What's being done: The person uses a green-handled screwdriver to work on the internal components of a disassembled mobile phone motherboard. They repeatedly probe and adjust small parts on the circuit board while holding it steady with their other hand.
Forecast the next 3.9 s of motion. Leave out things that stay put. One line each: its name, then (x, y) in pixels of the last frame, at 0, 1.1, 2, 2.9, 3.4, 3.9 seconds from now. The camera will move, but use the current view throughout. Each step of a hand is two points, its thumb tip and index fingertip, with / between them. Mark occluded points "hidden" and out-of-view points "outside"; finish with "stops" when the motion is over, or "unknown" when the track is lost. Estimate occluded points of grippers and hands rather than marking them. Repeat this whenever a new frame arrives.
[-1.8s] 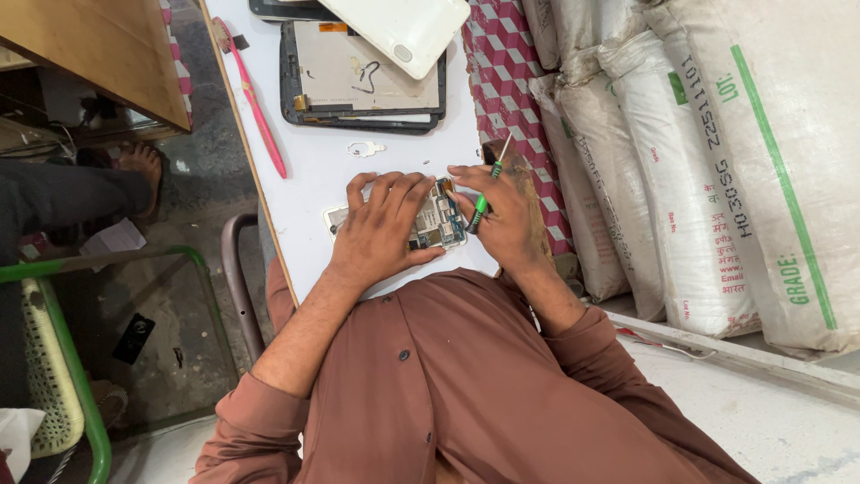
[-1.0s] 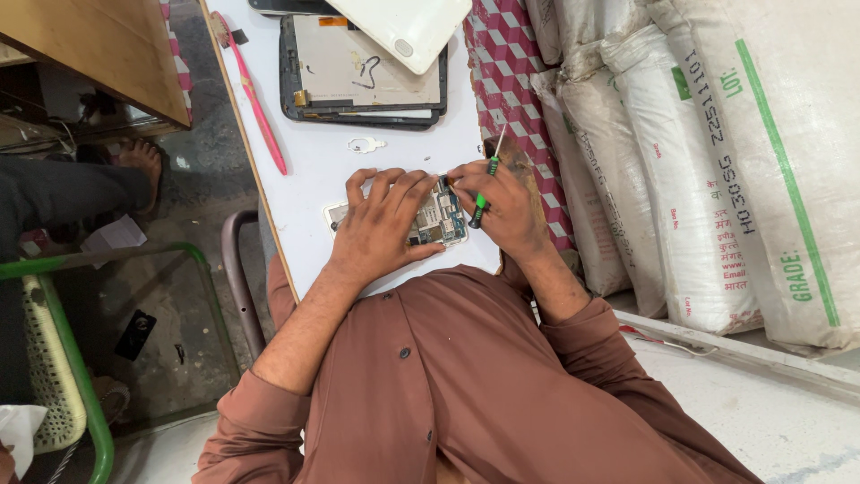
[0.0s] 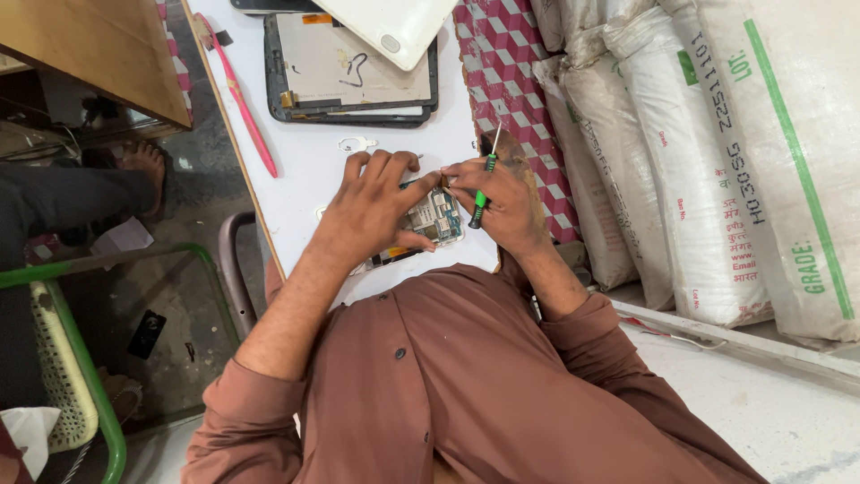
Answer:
green-handled screwdriver: (486, 179) (485, 177) (490, 181) (492, 209) (484, 204) (480, 205)
left hand: (427, 251)/(433, 177) (419, 180)/(429, 184) (423, 208)/(424, 187) (432, 238)/(418, 179) (435, 248)/(411, 177) (437, 251)/(414, 175)
right hand: (447, 195)/(450, 180) (447, 193)/(454, 182) (455, 198)/(458, 181) (464, 201)/(465, 194) (461, 196)/(462, 193) (457, 199)/(459, 194)

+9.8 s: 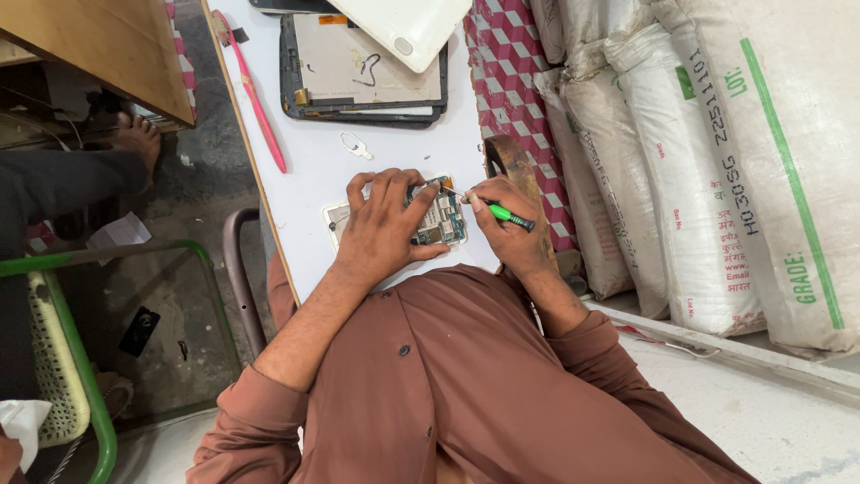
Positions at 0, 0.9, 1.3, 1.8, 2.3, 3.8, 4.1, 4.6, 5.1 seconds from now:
green-handled screwdriver: (492, 207) (487, 193) (487, 191) (484, 195) (488, 195) (479, 211) (476, 216) (481, 209) (482, 208)
right hand: (471, 199)/(472, 196) (457, 198)/(461, 192) (456, 200)/(457, 194) (455, 200)/(454, 195) (458, 204)/(459, 197) (466, 221)/(462, 214) (465, 224)/(463, 222) (469, 215)/(465, 215) (467, 218)/(466, 215)

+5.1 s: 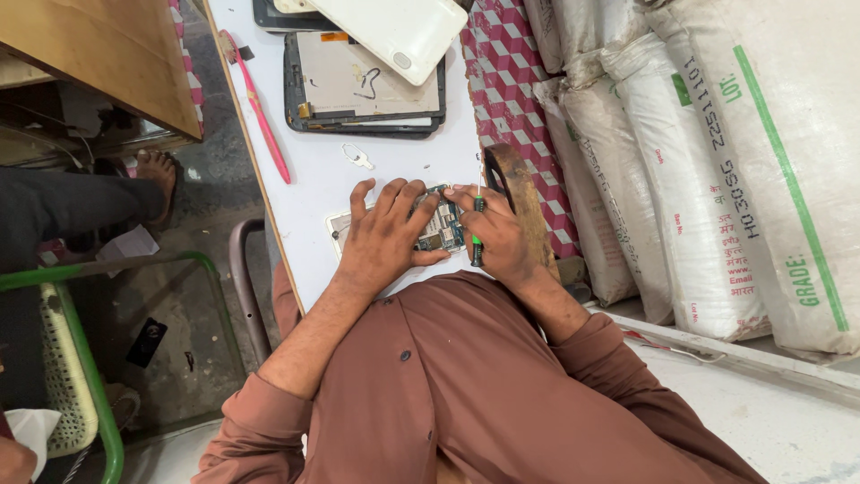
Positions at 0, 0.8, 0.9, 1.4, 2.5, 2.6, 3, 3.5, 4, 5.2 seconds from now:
green-handled screwdriver: (478, 215) (475, 216) (479, 214) (502, 247) (635, 368) (626, 358) (501, 232) (491, 207) (492, 195) (488, 193)
left hand: (447, 261)/(429, 198) (444, 261)/(433, 188) (446, 262)/(431, 186) (472, 284)/(460, 213) (580, 401)/(590, 333) (571, 388)/(582, 323) (458, 290)/(451, 221) (448, 272)/(442, 206) (430, 208)/(438, 206) (429, 226)/(431, 187)
right hand: (464, 225)/(463, 222) (462, 228)/(459, 218) (462, 225)/(462, 216) (490, 252)/(488, 244) (606, 364)/(611, 352) (599, 353)/(602, 340) (476, 238)/(485, 233) (459, 224)/(466, 214) (461, 215)/(468, 202) (454, 212)/(459, 198)

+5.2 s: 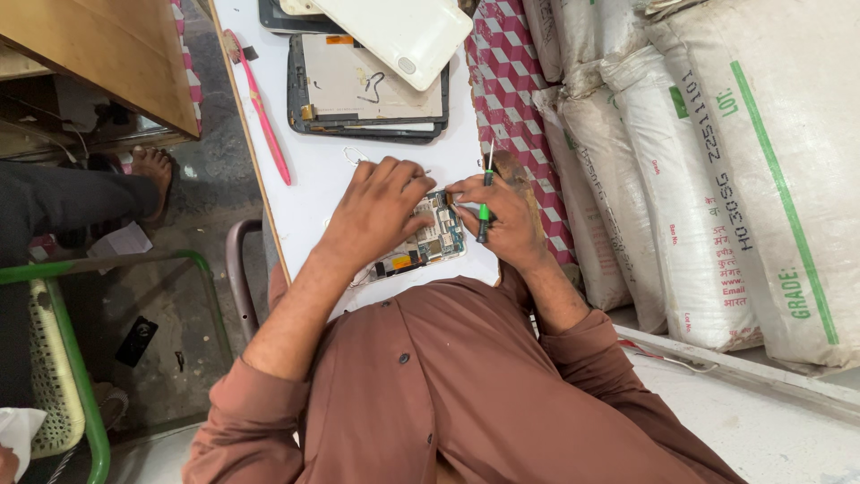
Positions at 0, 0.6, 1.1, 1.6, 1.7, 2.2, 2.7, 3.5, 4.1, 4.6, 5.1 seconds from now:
left hand: (427, 226)/(430, 186) (410, 253)/(402, 201) (412, 247)/(407, 206) stops

